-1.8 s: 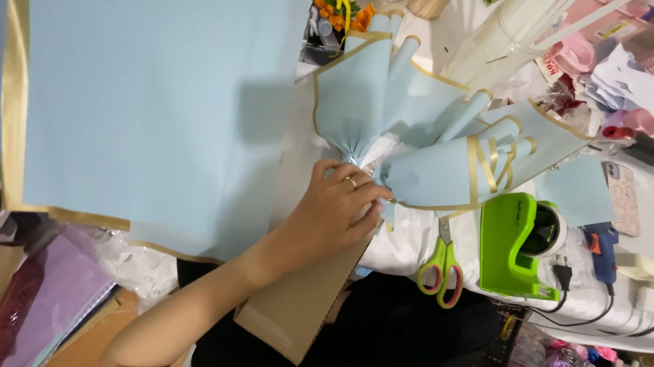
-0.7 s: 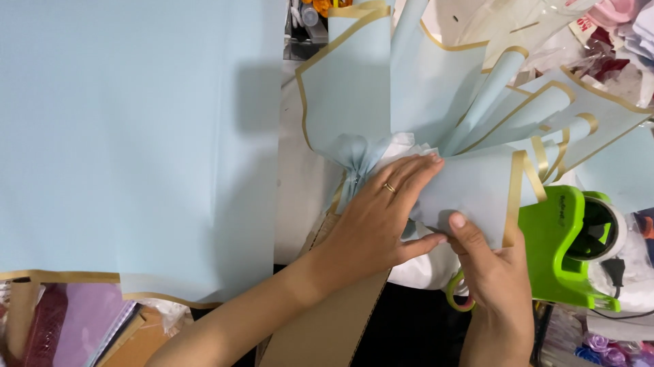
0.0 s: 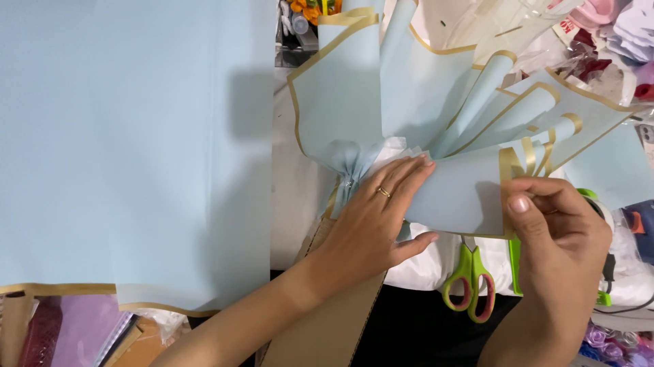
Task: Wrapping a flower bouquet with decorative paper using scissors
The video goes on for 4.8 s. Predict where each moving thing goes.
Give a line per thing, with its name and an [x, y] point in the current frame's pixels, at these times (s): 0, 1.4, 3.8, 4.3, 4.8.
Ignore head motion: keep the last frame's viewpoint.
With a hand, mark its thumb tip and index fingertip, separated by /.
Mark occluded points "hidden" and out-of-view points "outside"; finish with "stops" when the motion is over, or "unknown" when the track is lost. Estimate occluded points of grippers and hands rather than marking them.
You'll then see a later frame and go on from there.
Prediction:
blue paper bouquet wrap on cardboard base: [384, 168] [396, 190] [371, 259] [404, 353] [404, 353]
left hand: [438, 233]/[431, 167] [315, 302]/[286, 284] [339, 341]/[302, 283] outside/[284, 354] outside
right hand: [515, 197]/[512, 189] [473, 225]/[479, 200] unknown

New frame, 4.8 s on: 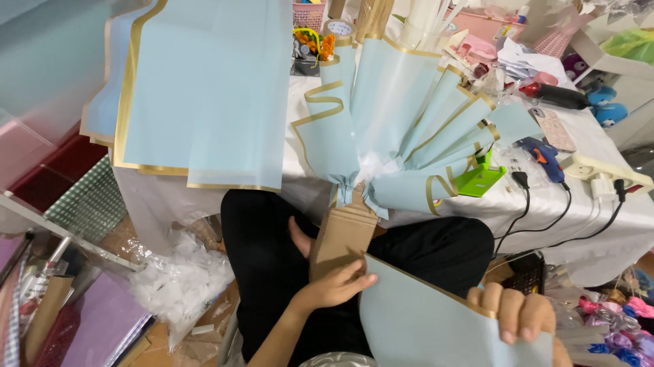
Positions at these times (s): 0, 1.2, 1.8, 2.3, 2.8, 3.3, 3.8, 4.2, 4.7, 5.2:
small blue gold-edged paper sheet: [445, 326] [366, 290] [390, 265] [389, 294] [393, 290] [392, 288] [395, 285] stops
left hand: [373, 277]/[359, 277] [314, 264]/[311, 278] [350, 273]/[337, 289] [372, 283]/[381, 293] [375, 277]/[383, 287] [371, 274]/[360, 287] [373, 274]/[363, 284] [375, 277]/[362, 283] [383, 286]/[372, 278] [381, 283]/[362, 283]
right hand: [550, 354]/[527, 339] [415, 293]/[410, 280] [413, 272]/[408, 258] [414, 268]/[392, 251] [460, 267]/[390, 241] [412, 278]/[397, 248] [415, 275]/[403, 246] [413, 277]/[402, 249] [415, 278]/[404, 249] [444, 279]/[404, 248]

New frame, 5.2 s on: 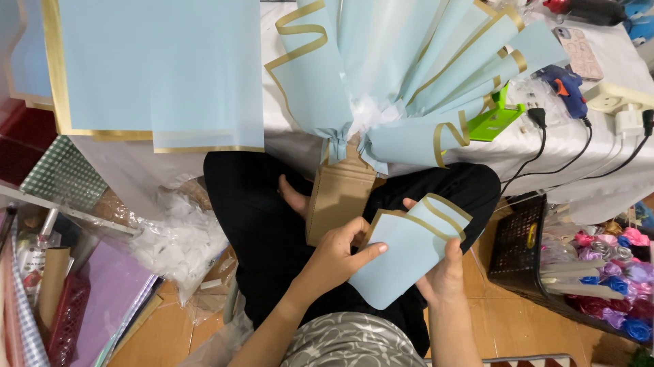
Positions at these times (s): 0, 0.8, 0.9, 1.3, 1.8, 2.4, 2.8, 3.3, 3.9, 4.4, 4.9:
small blue gold-edged paper sheet: [403, 252] [394, 246] [393, 244] [389, 246] [383, 252] [380, 256] [380, 255] [374, 258] [374, 258] [365, 227] [362, 220]
left hand: [383, 247]/[362, 248] [377, 239]/[363, 245] [376, 238]/[358, 245] [380, 242]/[371, 240] [376, 240]/[371, 246] [379, 238]/[365, 250] [372, 241]/[368, 243] [367, 246]/[363, 245] [369, 249]/[354, 256] [364, 216]/[354, 223] [359, 211]/[352, 223]
right hand: [456, 244]/[408, 206] [410, 240]/[392, 200] [408, 236]/[395, 203] [404, 222]/[404, 222] [404, 223]/[413, 199] [405, 224]/[407, 200] [431, 218]/[437, 208] [403, 225]/[403, 219] [403, 226]/[402, 224] [379, 248]/[386, 212] [365, 263]/[365, 256]

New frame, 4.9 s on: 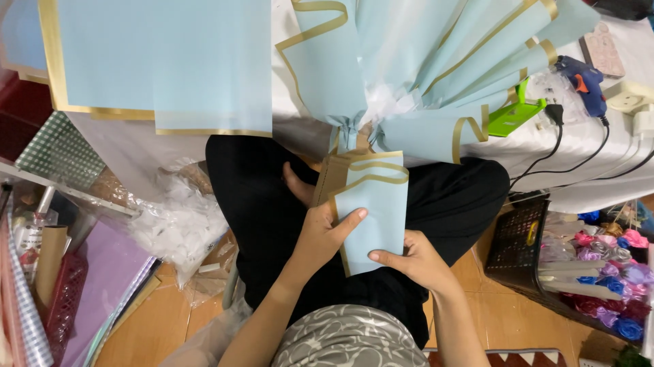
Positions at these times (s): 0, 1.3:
small blue gold-edged paper sheet: [372, 214] [434, 206]
left hand: [372, 206]/[362, 218] [377, 229]/[367, 235]
right hand: [372, 257]/[372, 250] [381, 239]/[401, 211]

